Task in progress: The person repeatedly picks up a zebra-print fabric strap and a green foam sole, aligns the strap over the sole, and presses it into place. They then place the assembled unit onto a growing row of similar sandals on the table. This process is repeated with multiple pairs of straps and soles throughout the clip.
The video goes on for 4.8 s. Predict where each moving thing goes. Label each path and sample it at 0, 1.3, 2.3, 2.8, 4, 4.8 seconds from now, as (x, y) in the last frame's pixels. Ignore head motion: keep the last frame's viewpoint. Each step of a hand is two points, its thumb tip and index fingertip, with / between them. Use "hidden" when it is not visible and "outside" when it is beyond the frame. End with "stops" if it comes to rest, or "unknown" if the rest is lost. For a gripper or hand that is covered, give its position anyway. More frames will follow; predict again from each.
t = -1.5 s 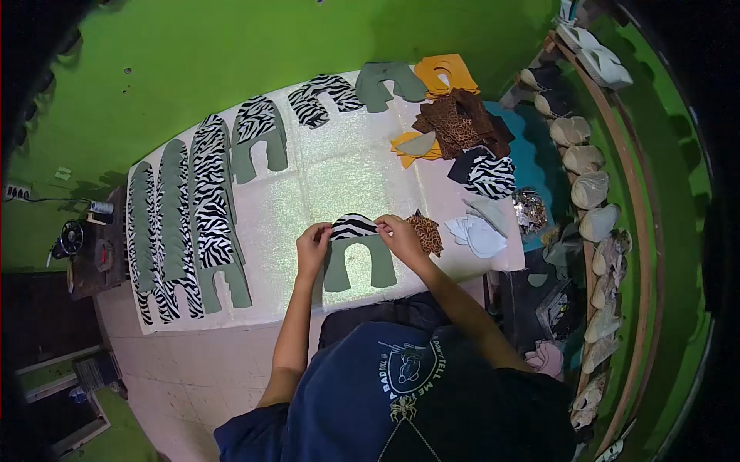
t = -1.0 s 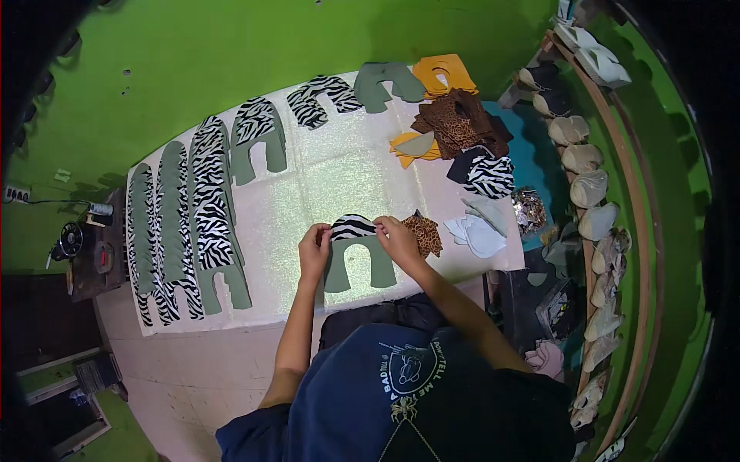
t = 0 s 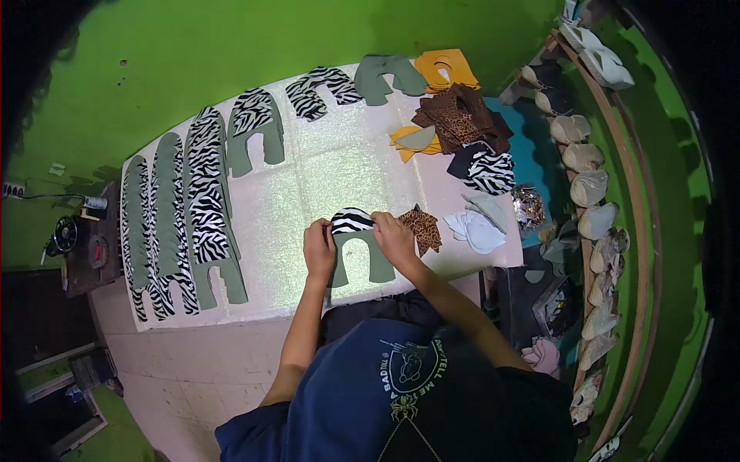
left hand: (329, 227)/(327, 223) (375, 236)/(367, 212) (352, 247)/(337, 218) (345, 246)/(336, 218) (346, 259)/(337, 231) (345, 258)/(337, 230)
right hand: (376, 228)/(375, 217) (379, 229)/(377, 215) (334, 250)/(331, 217) (342, 247)/(347, 214) (358, 251)/(366, 223) (343, 258)/(348, 231)

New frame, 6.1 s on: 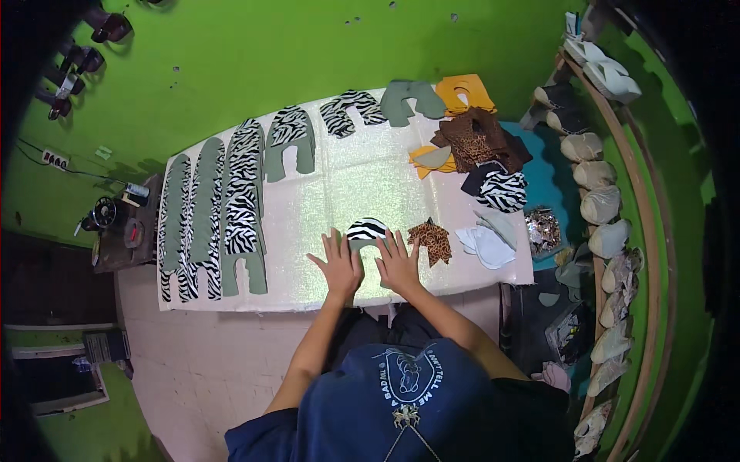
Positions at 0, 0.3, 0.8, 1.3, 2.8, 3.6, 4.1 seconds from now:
zebra-print fabric toe piece: (367, 229) (366, 229) (364, 232) (311, 210) (294, 142) stops
green U-shaped shoe piece: (365, 243) (364, 243) (359, 243) (304, 222) (293, 153) stops
left hand: (354, 252)/(343, 234) (349, 243)/(340, 239) (347, 246)/(341, 244) (301, 228)/(298, 230) (283, 158)/(280, 163) (280, 160)/(275, 158) (306, 173)/(307, 168)
right hand: (377, 260)/(381, 237) (386, 247)/(393, 228) (390, 241)/(393, 231) (341, 216)/(341, 207) (317, 149)/(319, 141) (314, 148)/(316, 140) (316, 159)/(317, 143)

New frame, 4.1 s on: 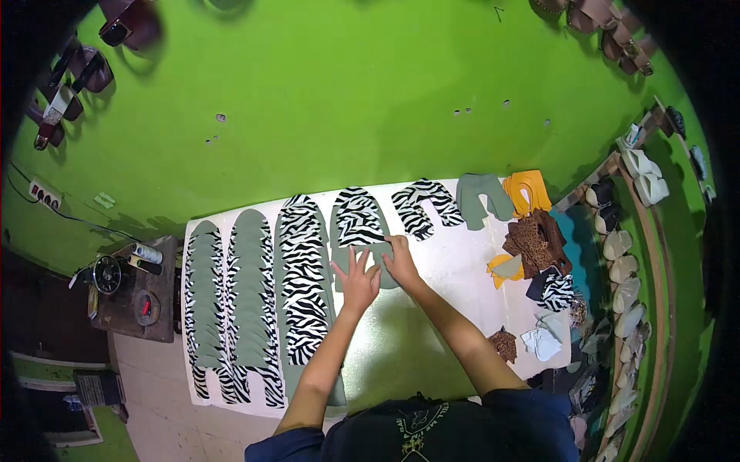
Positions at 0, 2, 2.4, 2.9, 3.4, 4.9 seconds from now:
left hand: (378, 273)/(378, 267) (382, 254)/(376, 235) (414, 273)/(408, 253) (452, 265)/(453, 247) (455, 223)/(460, 207) (453, 224)/(465, 184)
right hand: (385, 255)/(386, 237) (373, 295)/(383, 270) (418, 285)/(420, 267) (477, 264)/(479, 252) (493, 228)/(489, 216) (484, 207)/(481, 199)

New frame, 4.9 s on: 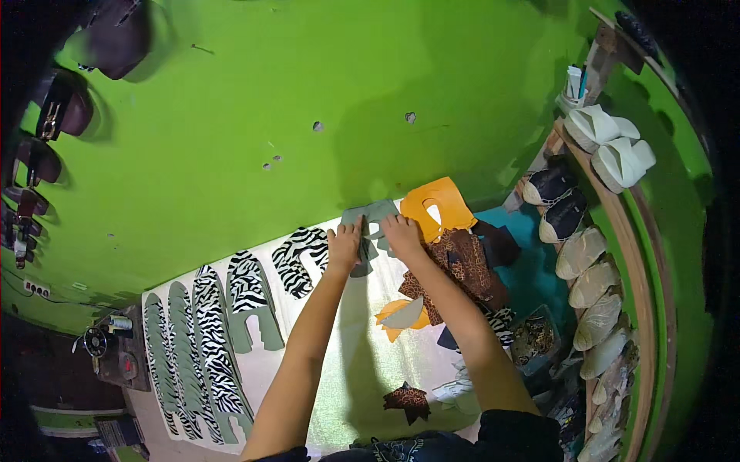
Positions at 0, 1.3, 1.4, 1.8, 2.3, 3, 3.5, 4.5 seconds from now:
green U-shaped shoe piece: (371, 215) (347, 364) (349, 362) (347, 358) (347, 368) stops
left hand: (358, 262)/(360, 216) (334, 376)/(329, 374) (334, 374)/(330, 373) (336, 372)/(325, 367) (373, 370)/(359, 353) (449, 359)/(457, 340) (450, 352)/(456, 336) (443, 350)/(454, 333)
right hand: (391, 235)/(387, 226) (362, 376)/(368, 357) (363, 374)/(369, 354) (361, 371)/(367, 350) (383, 368)/(392, 353) (463, 348)/(471, 335) (459, 338)/(473, 319) (464, 327)/(471, 322)

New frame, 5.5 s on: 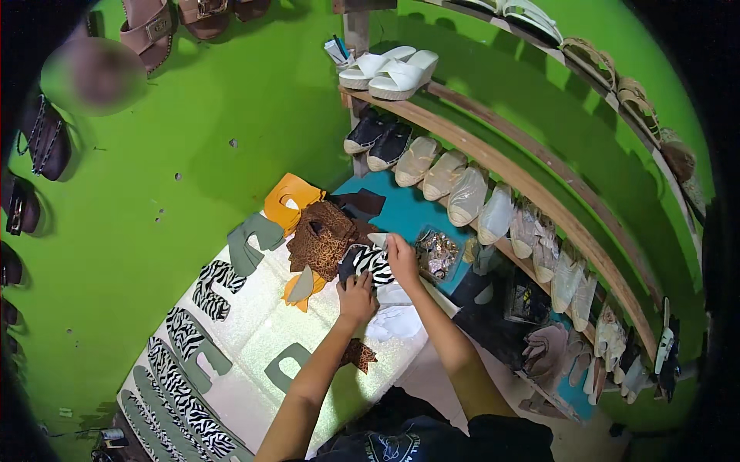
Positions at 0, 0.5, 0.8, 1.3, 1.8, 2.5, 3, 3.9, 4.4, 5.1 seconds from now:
zebra-print fabric toe piece: (379, 241) (332, 287) (303, 317) (280, 352) (275, 347) stops
left hand: (372, 294)/(368, 273) (340, 300)/(325, 278) (306, 333)/(292, 317) (276, 363)/(269, 354) (265, 360)/(263, 358) (268, 359)/(267, 359) (269, 359)/(270, 358) (268, 356)/(269, 356) (269, 356)/(269, 356) (309, 368)/(293, 358)
right hand: (388, 239)/(387, 240) (341, 293)/(337, 280) (313, 335)/(303, 324) (296, 342)/(289, 333) (283, 333)/(277, 330) stops

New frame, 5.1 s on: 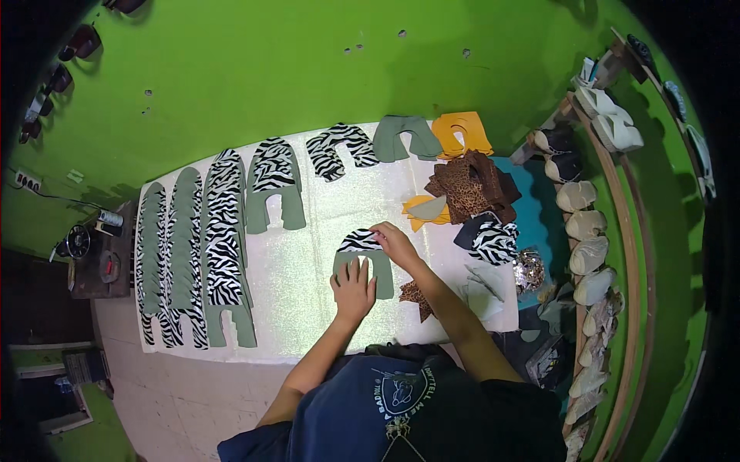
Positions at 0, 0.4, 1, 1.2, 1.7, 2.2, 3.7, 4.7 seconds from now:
left hand: (372, 280)/(366, 261) (371, 279)/(367, 259) (370, 278)/(367, 259) (368, 278)/(367, 258) (367, 278)/(367, 259) (367, 278)/(367, 259) (369, 269)/(361, 246) (360, 269)/(355, 244)
right hand: (375, 236)/(373, 230) (375, 237)/(373, 228) (374, 236)/(370, 228) (372, 235)/(368, 227) (371, 235)/(368, 228) (373, 236)/(369, 229) (375, 239)/(371, 231) (361, 267)/(371, 241)

